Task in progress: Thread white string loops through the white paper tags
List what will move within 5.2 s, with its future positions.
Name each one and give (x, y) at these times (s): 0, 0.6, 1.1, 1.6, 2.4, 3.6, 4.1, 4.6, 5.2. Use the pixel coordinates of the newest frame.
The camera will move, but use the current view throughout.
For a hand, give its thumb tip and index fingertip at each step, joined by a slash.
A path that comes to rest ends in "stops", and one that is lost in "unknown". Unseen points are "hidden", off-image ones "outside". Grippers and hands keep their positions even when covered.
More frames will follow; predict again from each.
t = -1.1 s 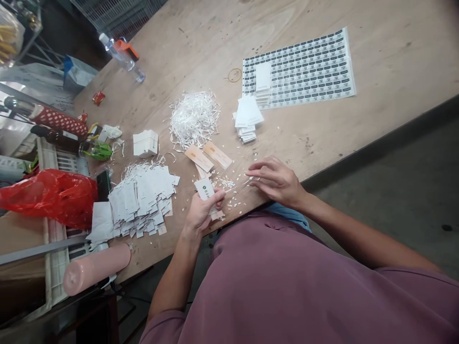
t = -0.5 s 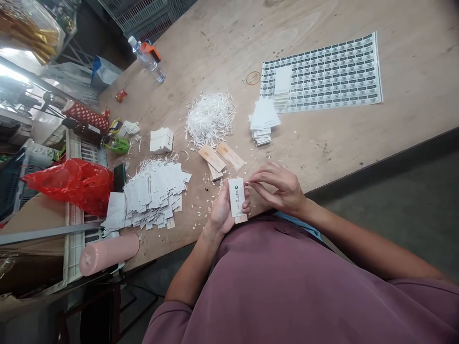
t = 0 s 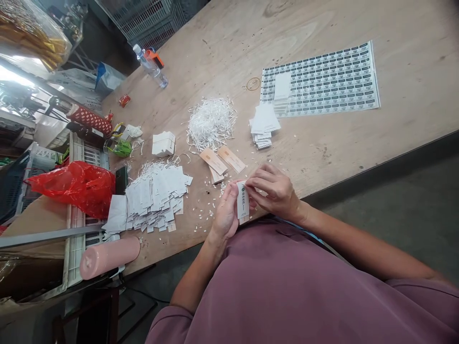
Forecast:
white printed paper tag: (242, 202) (245, 201) (243, 199) (230, 206) (239, 194) (233, 197) (235, 199) stops
white string loop: (244, 184) (238, 184) (238, 184) (237, 186) (236, 187) (234, 186) (231, 187) (229, 189) (233, 190)
left hand: (237, 184)/(245, 184) (240, 191)/(239, 187) (237, 189)/(241, 186) (228, 190)/(231, 194) (232, 192)/(237, 196) (228, 190)/(232, 196) (228, 191)/(233, 184) (216, 187)/(216, 189) (233, 199)/(231, 200)
right hand: (247, 186)/(244, 190) (242, 187)/(239, 192) (241, 186)/(240, 190) (239, 186)/(241, 190) (235, 205)/(230, 193) (236, 192)/(232, 175) (232, 193)/(232, 194) (236, 185)/(229, 175) (240, 189)/(239, 187)

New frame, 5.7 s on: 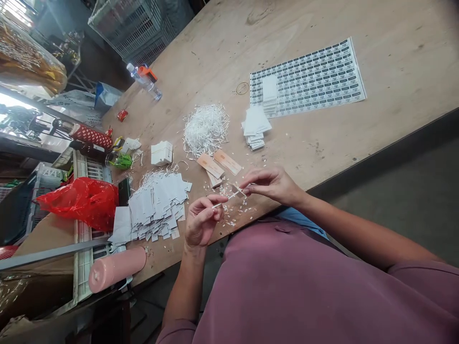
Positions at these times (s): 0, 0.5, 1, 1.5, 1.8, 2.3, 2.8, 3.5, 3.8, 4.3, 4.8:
white printed paper tag: (240, 191) (242, 196) (240, 193) (239, 196) (230, 198) (237, 191) (237, 193) (238, 194) (235, 193) (237, 196) (235, 199)
white string loop: (228, 199) (234, 197) (233, 196) (235, 193) (235, 194) (230, 196) (229, 198) (240, 193) (242, 189) (246, 188) (246, 190)
left hand: (215, 209)/(213, 216) (213, 211)/(212, 204) (212, 205)/(211, 207) (235, 200)/(236, 201) (229, 204)/(229, 206) (201, 207)/(206, 210) (208, 206)/(207, 206) (232, 197)/(231, 200) (240, 193)/(240, 197) (249, 192)/(244, 197) (251, 195)/(249, 198)

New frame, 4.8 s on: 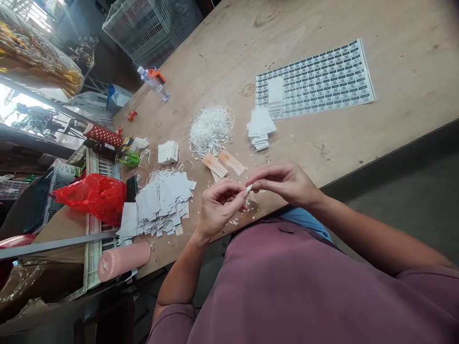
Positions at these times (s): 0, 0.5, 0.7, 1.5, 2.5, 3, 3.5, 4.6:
white printed paper tag: (237, 197) (221, 213) (209, 222) (162, 201) hidden hidden hidden hidden
white string loop: (248, 188) (229, 203) (215, 212) (157, 193) hidden hidden hidden hidden
sheet of black-and-white stickers: (316, 82) (316, 82) (316, 82) (316, 82) (316, 82) (316, 82) (303, 91) (312, 110)
neat stack of white tags: (275, 96) (275, 96) (275, 96) (275, 96) (275, 96) (275, 96) (271, 94) (285, 99)
left hand: (252, 193)/(250, 196) (232, 208)/(233, 210) (216, 213)/(218, 217) (161, 203)/(156, 194) (194, 176)/(194, 167) unknown
right hand: (250, 186)/(248, 185) (228, 204)/(228, 201) (212, 214)/(213, 209) (154, 179)/(151, 181) (248, 144)/(244, 148) (264, 132)/(262, 136) (296, 94)/(293, 97) (340, 153)/(336, 148)

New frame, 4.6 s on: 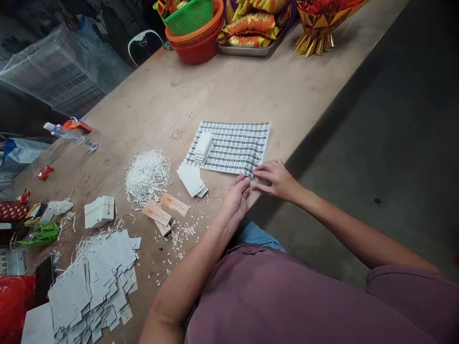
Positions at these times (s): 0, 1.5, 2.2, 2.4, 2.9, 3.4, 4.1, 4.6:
blank white paper tag: hidden hidden (189, 181) (190, 181) (189, 182) (181, 188) (181, 212) (166, 219)
small black-and-white sticker: hidden (260, 175) (230, 168) (215, 176) (203, 177) (180, 176) (177, 202) (165, 230)
left hand: (250, 178)/(244, 176) (251, 174)/(257, 182) (199, 184)/(193, 179) (194, 187)/(186, 194) (192, 187)/(185, 191) (188, 192)/(188, 197) (185, 225)/(187, 215) (168, 228)/(174, 223)
right hand: (253, 181)/(251, 177) (260, 174)/(260, 177) (232, 172)/(230, 169) (215, 179)/(211, 161) (202, 177)/(197, 158) (177, 177)/(170, 151) (170, 201)/(167, 167) (167, 230)/(166, 220)

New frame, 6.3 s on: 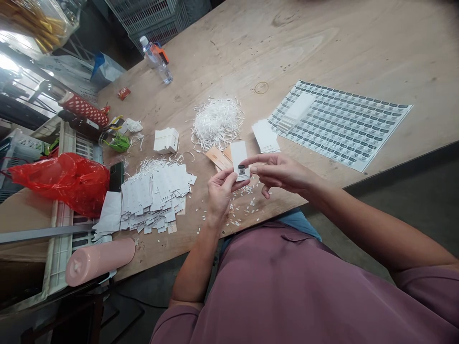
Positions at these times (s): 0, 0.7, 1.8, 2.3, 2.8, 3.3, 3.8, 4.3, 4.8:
sheet of black-and-white stickers: (339, 122) (339, 122) (339, 122) (339, 122) (339, 122) (339, 122) (339, 122) (329, 132) (341, 134)
blank white paper tag: (240, 161) (238, 161) (236, 159) (237, 160) (244, 178) (206, 194) stops
blank white paper tag: hidden hidden hidden hidden hidden (260, 135) (282, 152) (317, 177) (321, 171)
small black-and-white sticker: (242, 171) (240, 171) (239, 170) (241, 172) (227, 182) (217, 190) (209, 197) stops
left hand: (242, 170)/(242, 168) (242, 173)/(241, 168) (239, 171)/(238, 167) (244, 171)/(240, 170) (252, 186)/(247, 187) (208, 194)/(204, 194) (307, 154)/(299, 156) (345, 177)/(337, 178) (365, 176)/(340, 181)
right hand: (248, 170)/(240, 168) (245, 170)/(237, 168) (242, 170)/(236, 166) (243, 164)/(237, 159) (239, 178)/(245, 187) (262, 140)/(253, 125) (298, 131)/(290, 140) (340, 182)/(344, 166) (362, 177)/(350, 177)

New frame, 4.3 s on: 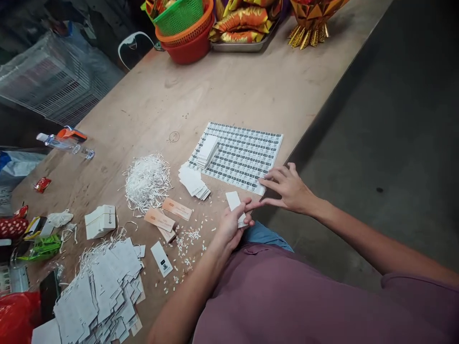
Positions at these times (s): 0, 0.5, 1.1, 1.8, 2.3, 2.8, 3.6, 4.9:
blank white paper tag: (236, 207) (234, 203) (229, 205) (212, 212) (190, 233) (178, 248) (175, 249) (170, 250)
small black-and-white sticker: hidden hidden (250, 205) (244, 199) (206, 227) (191, 232) (176, 264) (175, 259)
left hand: (250, 201)/(251, 200) (259, 197)/(253, 202) (252, 202)/(244, 206) (233, 205)/(235, 207) (213, 227)/(208, 228) (196, 243)/(199, 228) (183, 264)/(186, 247) (179, 264)/(180, 247)
right hand: (260, 196)/(257, 182) (265, 191)/(259, 195) (254, 207)/(248, 209) (243, 197)/(239, 196) (217, 223)/(209, 221) (191, 227)/(195, 229) (169, 263)/(182, 254) (164, 260)/(176, 253)

